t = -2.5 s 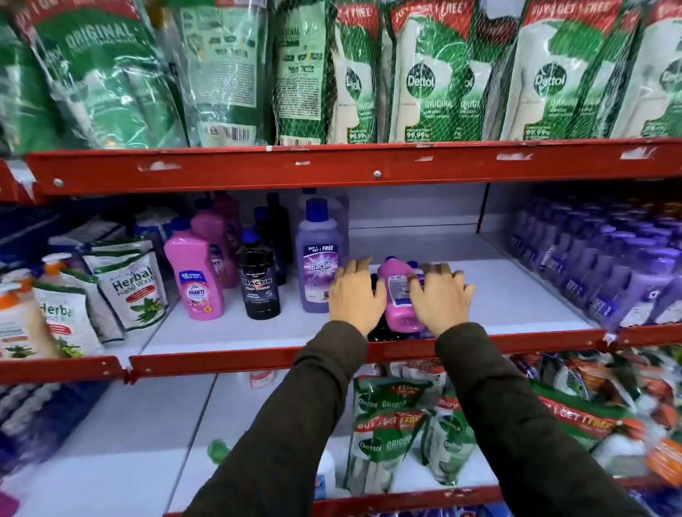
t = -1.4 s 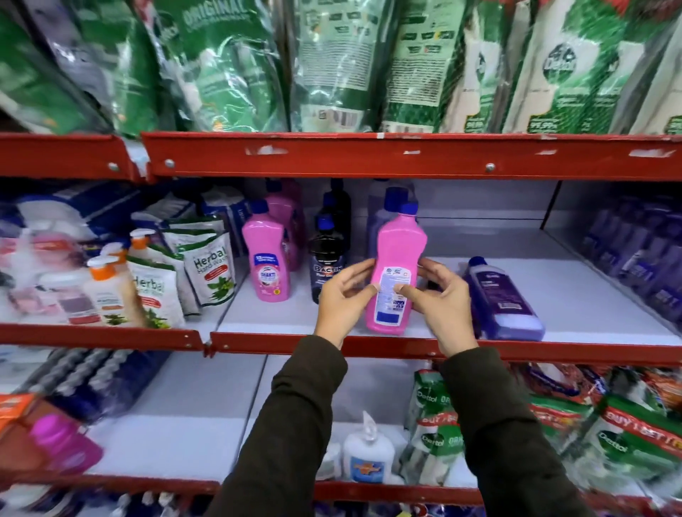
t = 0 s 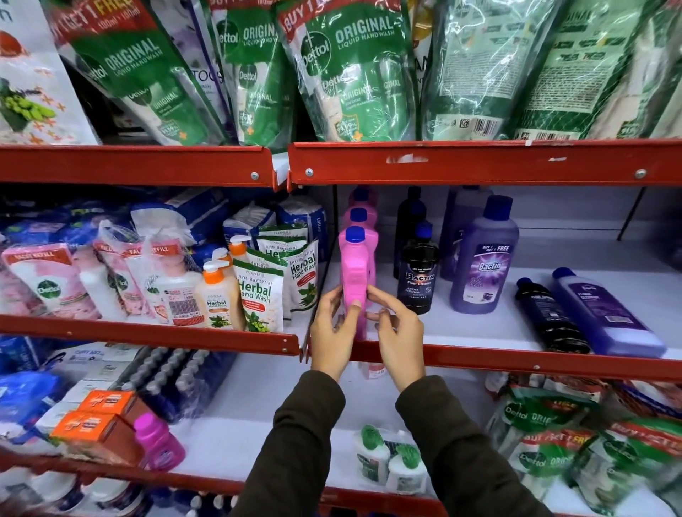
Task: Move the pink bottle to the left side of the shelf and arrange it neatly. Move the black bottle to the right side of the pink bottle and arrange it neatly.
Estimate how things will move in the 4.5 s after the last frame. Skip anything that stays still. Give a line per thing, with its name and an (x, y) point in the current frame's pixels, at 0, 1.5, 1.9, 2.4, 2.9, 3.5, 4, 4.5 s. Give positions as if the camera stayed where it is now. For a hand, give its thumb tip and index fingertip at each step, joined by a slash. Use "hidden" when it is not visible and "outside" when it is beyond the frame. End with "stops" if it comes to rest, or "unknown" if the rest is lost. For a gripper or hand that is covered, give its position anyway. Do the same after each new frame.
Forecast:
black bottle with blue cap: (550, 317) (539, 303) (538, 315) (542, 296) (435, 291) (426, 287) (425, 293) (422, 293)
left hand: (359, 304)/(348, 285) (485, 293)/(483, 277) (536, 310)/(529, 317) (534, 307)/(524, 283) (423, 307)/(413, 282) (439, 322)/(417, 288) (415, 311)/(408, 288) (413, 311)/(400, 282)
right hand: (381, 315)/(368, 288) (546, 303)/(541, 291) (564, 315)/(562, 312) (564, 299)/(562, 290) (448, 299)/(449, 282) (440, 297)/(443, 286) (441, 307)/(442, 283) (441, 307)/(446, 285)

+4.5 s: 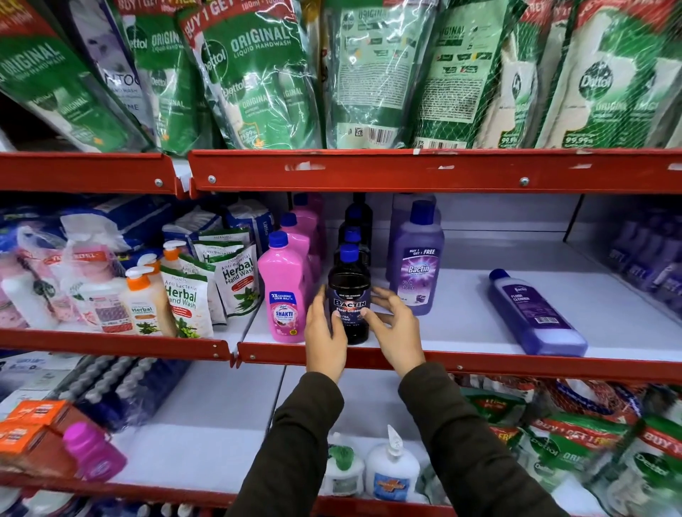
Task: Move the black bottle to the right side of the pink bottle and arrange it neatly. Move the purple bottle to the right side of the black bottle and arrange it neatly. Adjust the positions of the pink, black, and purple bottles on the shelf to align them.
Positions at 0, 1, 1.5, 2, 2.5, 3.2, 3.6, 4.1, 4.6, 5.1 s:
purple floor cleaner bottle: (534, 314) (528, 314) (499, 275) (424, 280) (426, 286) (424, 287) (424, 287) (431, 290) stops
left hand: (337, 314)/(327, 286) (520, 310)/(508, 317) (484, 291)/(472, 268) (407, 306)/(396, 279) (397, 304)/(403, 295) (401, 297)/(402, 284) (395, 295)/(401, 278) (413, 303)/(413, 282) (321, 298)/(321, 283) (315, 299)/(334, 287)
right hand: (365, 310)/(371, 289) (536, 308)/(542, 312) (513, 288)/(523, 266) (436, 298)/(453, 270) (446, 301)/(453, 282) (438, 307)/(440, 285) (463, 298)/(449, 284) (467, 309)/(456, 290) (388, 310)/(382, 290) (380, 304)/(368, 286)

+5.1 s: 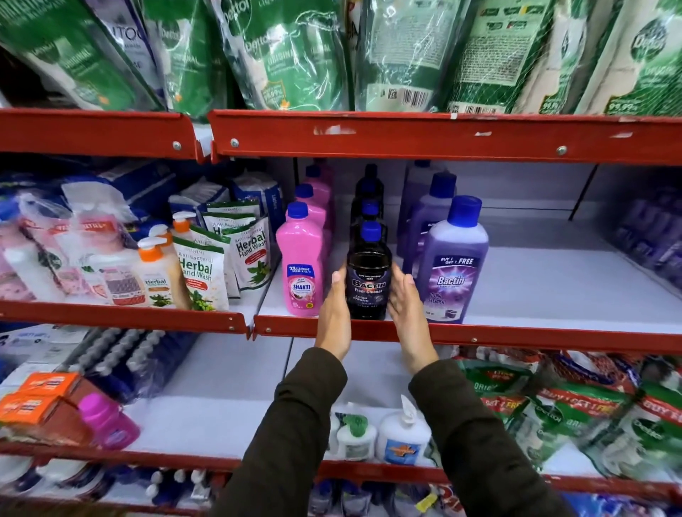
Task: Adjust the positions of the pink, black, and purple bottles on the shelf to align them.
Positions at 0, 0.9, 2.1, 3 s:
left hand: (337, 272)/(353, 260) (264, 266)/(288, 253) (330, 292)/(343, 270) (419, 282)/(414, 258)
right hand: (402, 277)/(387, 260) (325, 275)/(319, 258) (391, 298)/(397, 275) (480, 293)/(485, 272)

